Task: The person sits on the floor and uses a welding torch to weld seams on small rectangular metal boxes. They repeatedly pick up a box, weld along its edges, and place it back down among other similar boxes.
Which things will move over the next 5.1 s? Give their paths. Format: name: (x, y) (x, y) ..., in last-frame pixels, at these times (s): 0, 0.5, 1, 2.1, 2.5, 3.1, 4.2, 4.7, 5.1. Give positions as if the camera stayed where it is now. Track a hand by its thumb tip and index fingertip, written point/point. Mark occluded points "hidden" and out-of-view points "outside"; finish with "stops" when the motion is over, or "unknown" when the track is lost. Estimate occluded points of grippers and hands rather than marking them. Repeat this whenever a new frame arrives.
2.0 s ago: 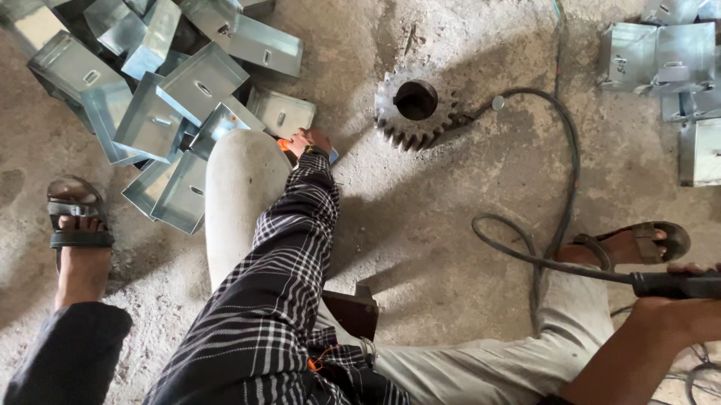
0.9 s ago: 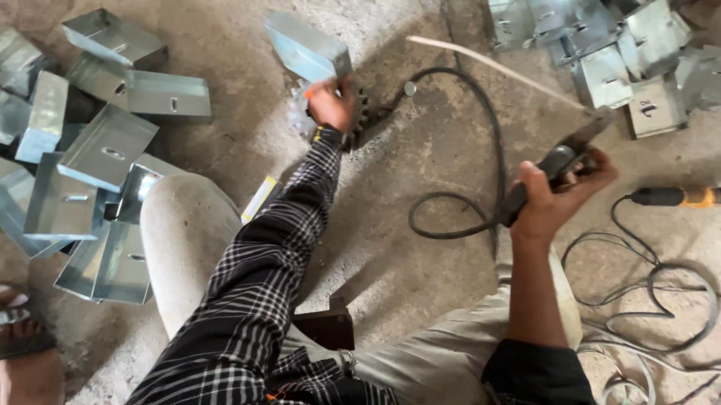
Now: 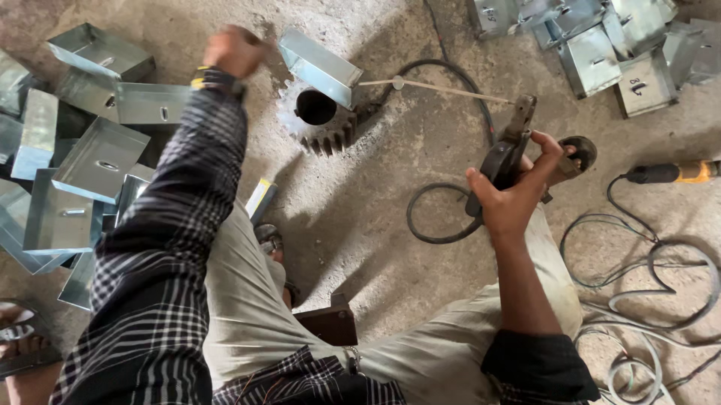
small rectangular sheet-metal box: (320, 68) (320, 68) (320, 68) (320, 68) (320, 68) (304, 65) (298, 73) stops
black welding torch with electrode rod: (506, 155) (498, 149) (493, 147) (492, 145) (516, 148) (515, 150) (482, 146) (478, 147) (490, 149)
left hand: (265, 49)/(249, 48) (181, 1)/(187, 11) (189, 1)/(191, 12) (203, 2)/(199, 19) (258, 17)/(247, 21) (297, 58)/(297, 52) unknown
right hand: (473, 170)/(532, 136) (465, 163)/(521, 136) (462, 163)/(515, 133) (462, 163)/(516, 132) (480, 159)/(543, 137) (482, 160)/(543, 140) (451, 162)/(503, 135) (448, 163)/(502, 136) (458, 157)/(516, 136)

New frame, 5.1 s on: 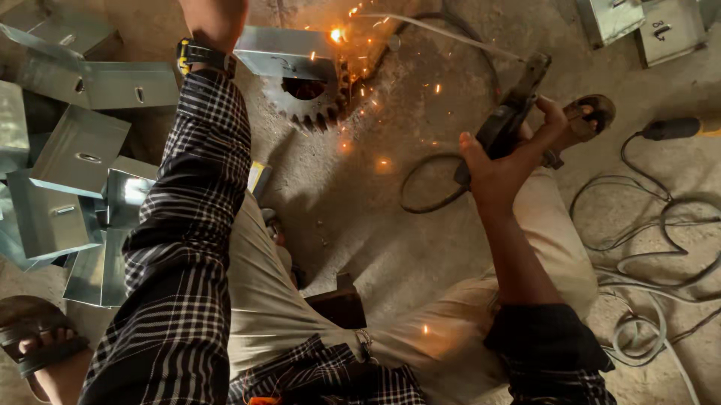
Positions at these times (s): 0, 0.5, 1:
small rectangular sheet-metal box: (286, 53) (305, 29) (319, 32)
black welding torch with electrode rod: (505, 121) (516, 125) (531, 129)
right hand: (469, 132)/(534, 105) (474, 138)/(543, 110) (487, 144)/(560, 118)

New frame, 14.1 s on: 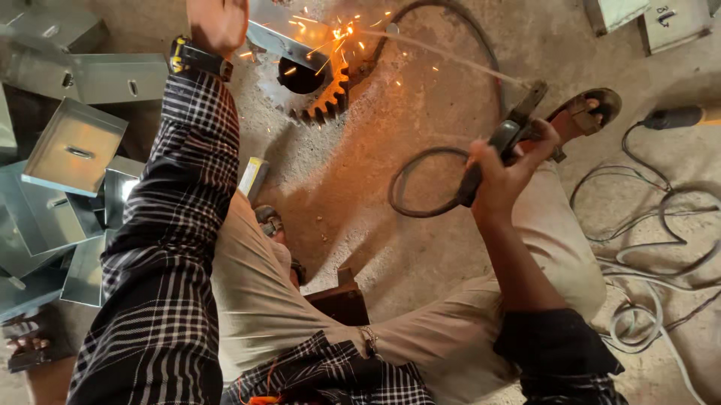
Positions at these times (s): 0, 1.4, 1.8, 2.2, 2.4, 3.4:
black welding torch with electrode rod: (506, 137) (478, 142) (482, 166) (402, 182) (446, 165) (474, 145)
right hand: (478, 140)/(531, 118) (437, 163)/(504, 129) (491, 136)/(510, 132) (393, 197)/(399, 183) (422, 170)/(458, 149) (434, 165)/(500, 126)

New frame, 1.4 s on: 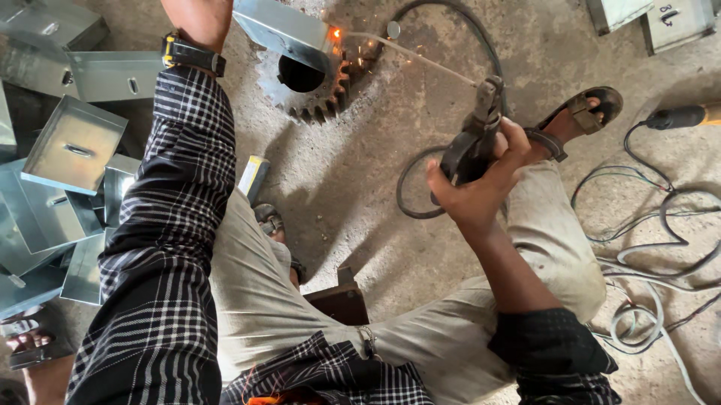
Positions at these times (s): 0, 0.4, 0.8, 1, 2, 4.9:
black welding torch with electrode rod: (474, 139) (479, 163) (398, 180) (443, 163) (470, 143) (466, 141)
right hand: (433, 161)/(500, 126) (488, 133)/(507, 129) (390, 196)/(396, 181) (419, 169)/(454, 146) (430, 163)/(495, 123) (428, 163)/(490, 124)

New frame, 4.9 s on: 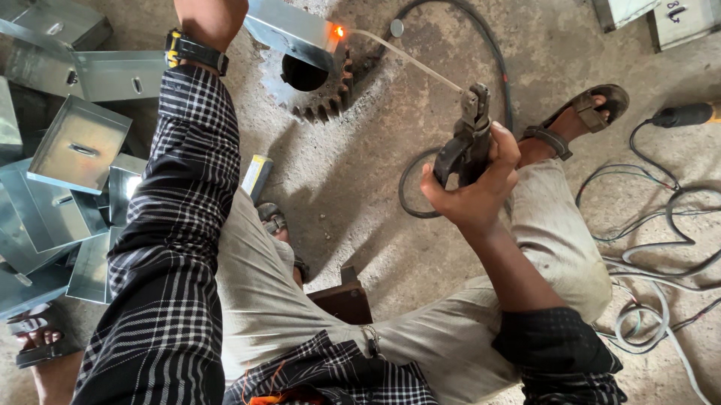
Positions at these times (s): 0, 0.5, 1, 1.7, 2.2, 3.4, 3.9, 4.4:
small rectangular sheet-metal box: (293, 35) (293, 35) (302, 23) outside outside (303, 73) (295, 47) (283, 32)
black welding torch with electrode rod: (466, 141) (482, 145) (519, 138) (617, 152) (609, 152) (503, 146) (492, 154) (479, 147)
right hand: (429, 163)/(491, 124) (438, 165)/(506, 129) (470, 154)/(556, 126) (570, 157)/(660, 150) (560, 163)/(649, 150) (463, 160)/(532, 127) (453, 173)/(520, 138) (441, 168)/(505, 127)

